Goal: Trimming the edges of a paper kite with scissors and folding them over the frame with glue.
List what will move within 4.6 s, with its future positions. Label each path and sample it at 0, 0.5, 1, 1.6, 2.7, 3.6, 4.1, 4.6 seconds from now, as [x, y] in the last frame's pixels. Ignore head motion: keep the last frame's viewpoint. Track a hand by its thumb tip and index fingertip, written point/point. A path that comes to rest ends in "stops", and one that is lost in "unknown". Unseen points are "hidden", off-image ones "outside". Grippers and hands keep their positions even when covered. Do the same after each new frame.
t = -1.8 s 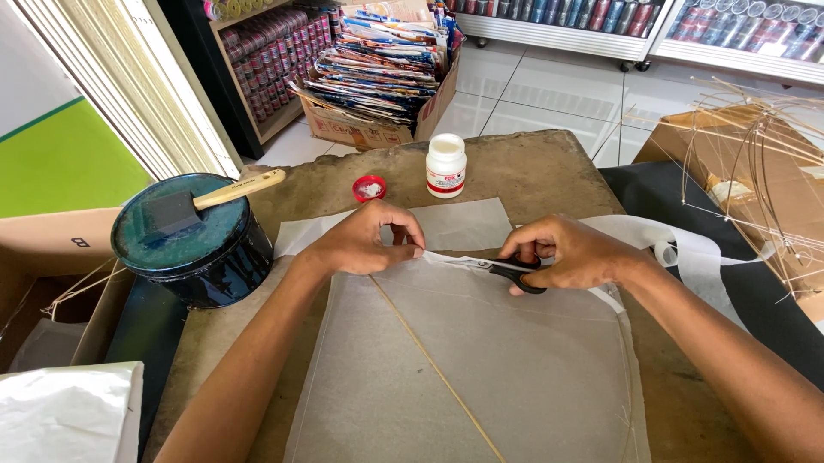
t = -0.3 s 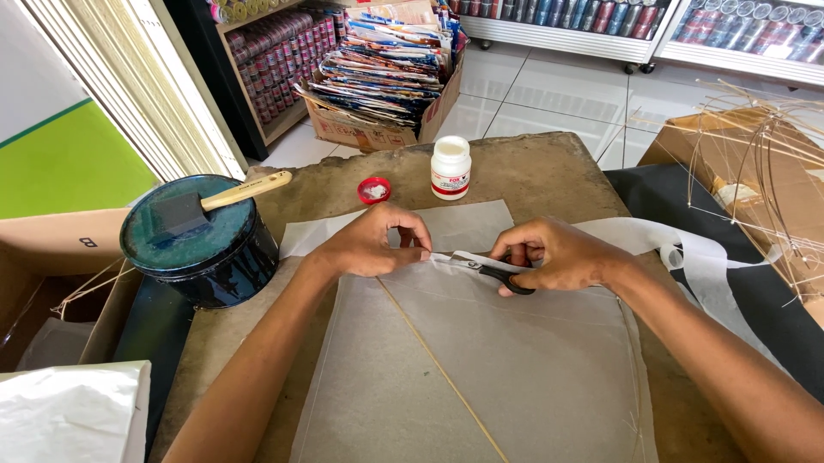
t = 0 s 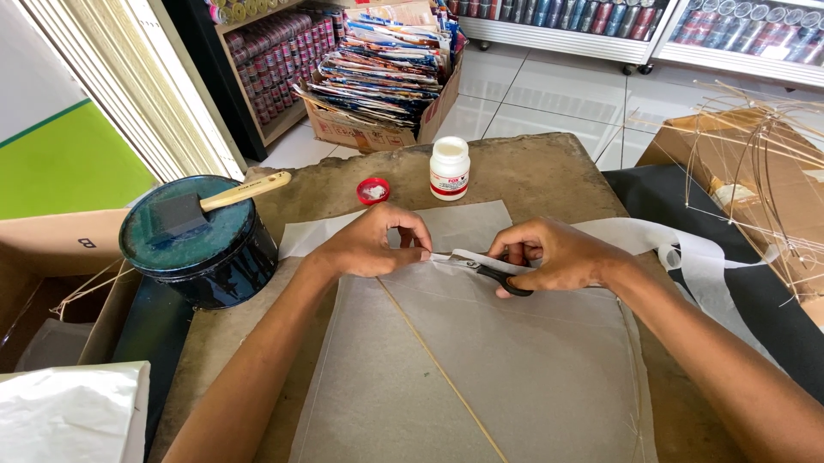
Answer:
white paper kite with bamboo frame: [466, 379] [468, 380] [480, 380] stops
left hand: [425, 256]/[430, 256] [427, 259]/[431, 256] [422, 256]/[428, 257] [421, 252]/[424, 254] [424, 251]/[427, 250] [423, 252]/[428, 252] [411, 240]/[419, 240] [415, 246]/[423, 243]

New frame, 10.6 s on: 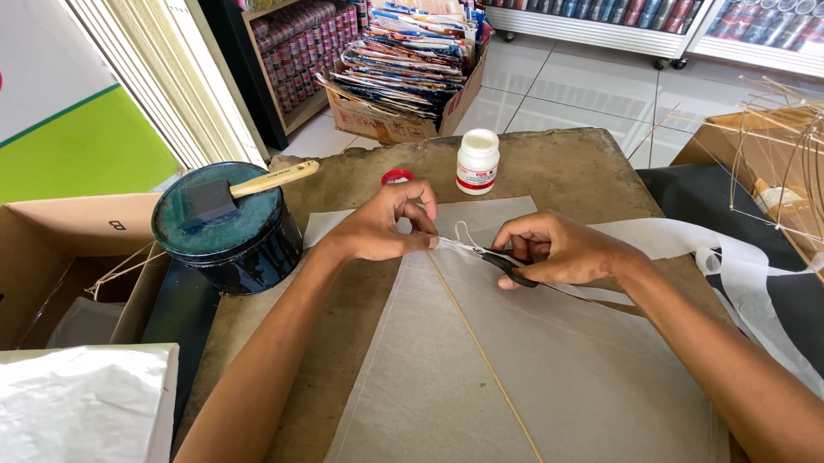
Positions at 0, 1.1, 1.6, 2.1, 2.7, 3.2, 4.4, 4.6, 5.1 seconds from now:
black and orange scissors: [489, 257] [484, 256] [481, 255] [489, 252] [546, 224] [620, 216] [628, 234] [631, 231] [635, 231]
white paper kite with bamboo frame: [511, 382] [511, 382] [511, 382] [513, 382] [514, 387] [506, 399] [489, 398] stops
thin white paper strip: [566, 288] [566, 288] [566, 288] [539, 279] [559, 247] [624, 251] [650, 261] stops
left hand: [433, 245]/[438, 223] [433, 246]/[433, 220] [432, 246]/[431, 218] [434, 248]/[432, 218] [447, 255]/[449, 244] [490, 279]/[488, 271] [462, 269]/[462, 263] [482, 276]/[481, 271] [580, 335]/[566, 299]
right hand: [500, 288]/[496, 266] [497, 287]/[493, 267] [494, 288]/[492, 268] [497, 279]/[495, 258] [548, 254]/[543, 217] [606, 234]/[598, 203] [586, 249]/[587, 223] stops

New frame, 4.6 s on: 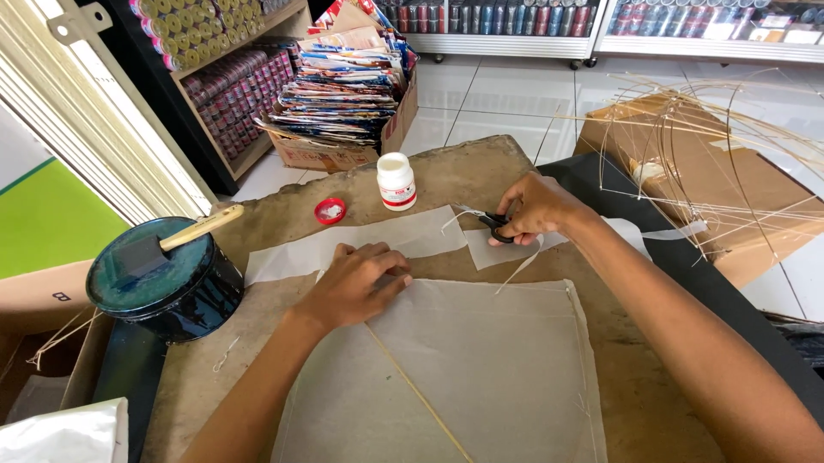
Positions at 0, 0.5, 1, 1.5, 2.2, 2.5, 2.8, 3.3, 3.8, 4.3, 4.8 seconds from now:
black and orange scissors: [491, 221] [488, 220] [519, 224] [510, 215] stops
white paper kite with bamboo frame: [440, 392] [436, 391] [436, 391] [436, 391] [424, 387] [422, 386] [422, 383] [412, 381] [421, 388] stops
thin white paper strip: [538, 242] [537, 244] [540, 254] [535, 252] [540, 225] [537, 219] [526, 212] [514, 195] stops
long curled white paper offcut: [624, 230] [624, 230] [624, 230] [624, 230] [619, 216] [619, 217] [611, 213] [596, 193] [566, 183] stops
left hand: [405, 280]/[406, 276] [487, 316]/[479, 288] [478, 295]/[484, 289] [471, 289]/[473, 295] [451, 282]/[457, 286] [449, 279]/[453, 283] [446, 275]/[452, 278] [431, 273]/[440, 271] [451, 395]/[463, 334] [418, 427]/[452, 340] [427, 428]/[444, 347]
right hand: [495, 242]/[495, 219] [497, 244]/[495, 217] [523, 237]/[531, 244] [518, 251]/[523, 228] [533, 239]/[532, 216] [533, 232]/[531, 217] [530, 217]/[525, 216] [525, 199]/[521, 193] [499, 251]/[527, 259] [506, 275]/[525, 255] [506, 281]/[515, 255]

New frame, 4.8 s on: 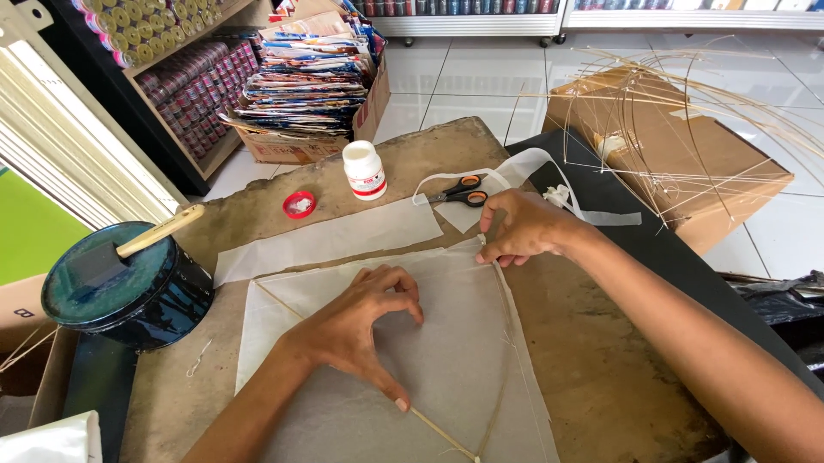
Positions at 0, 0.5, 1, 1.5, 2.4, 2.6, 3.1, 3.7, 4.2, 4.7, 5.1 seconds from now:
white paper kite with bamboo frame: [397, 378] [398, 378] [397, 379] [395, 379] [427, 366] [430, 365] [432, 363] [439, 357] [418, 348] [409, 350] [415, 354]
left hand: [400, 414]/[416, 333] [404, 416]/[415, 334] [422, 378]/[423, 316] [412, 420]/[416, 339] [456, 417]/[438, 372] [458, 414]/[437, 376] [455, 409]/[434, 375] [389, 253]/[383, 228] [374, 261]/[363, 227] [480, 257]/[504, 262] [488, 260]/[493, 264]
right hand: [476, 263]/[484, 237] [485, 264]/[486, 237] [483, 257]/[488, 233] [487, 257]/[488, 236] [501, 243]/[504, 228] [502, 248]/[504, 228] [502, 243]/[503, 222] [514, 223]/[508, 196] [469, 204]/[466, 183] [452, 208]/[451, 187] [466, 203]/[460, 184]

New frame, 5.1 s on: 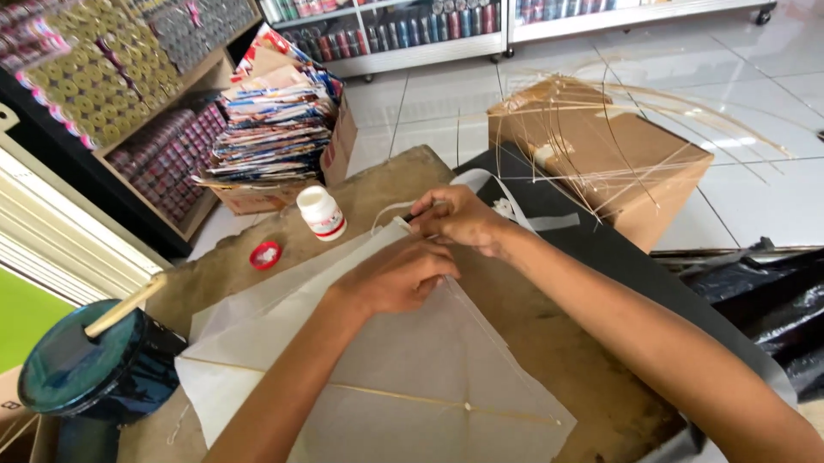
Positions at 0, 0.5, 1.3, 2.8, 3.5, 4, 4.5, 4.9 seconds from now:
white paper kite with bamboo frame: [380, 386] [391, 383] [381, 369] [416, 403] [428, 388] [429, 387] [431, 378] [429, 371]
left hand: [439, 282]/[444, 285] [432, 266]/[444, 269] [323, 265]/[342, 257] [320, 329]/[314, 326] [347, 300]/[348, 298] [404, 297]/[418, 291] [434, 292]/[454, 296] [436, 279]/[457, 280]
right hand: [414, 231]/[407, 214] [453, 235]/[447, 233] [472, 254]/[461, 234] [464, 275]/[450, 245] [492, 277]/[480, 258] [492, 275]/[484, 260] [529, 292]/[517, 276] [529, 282]/[517, 268]

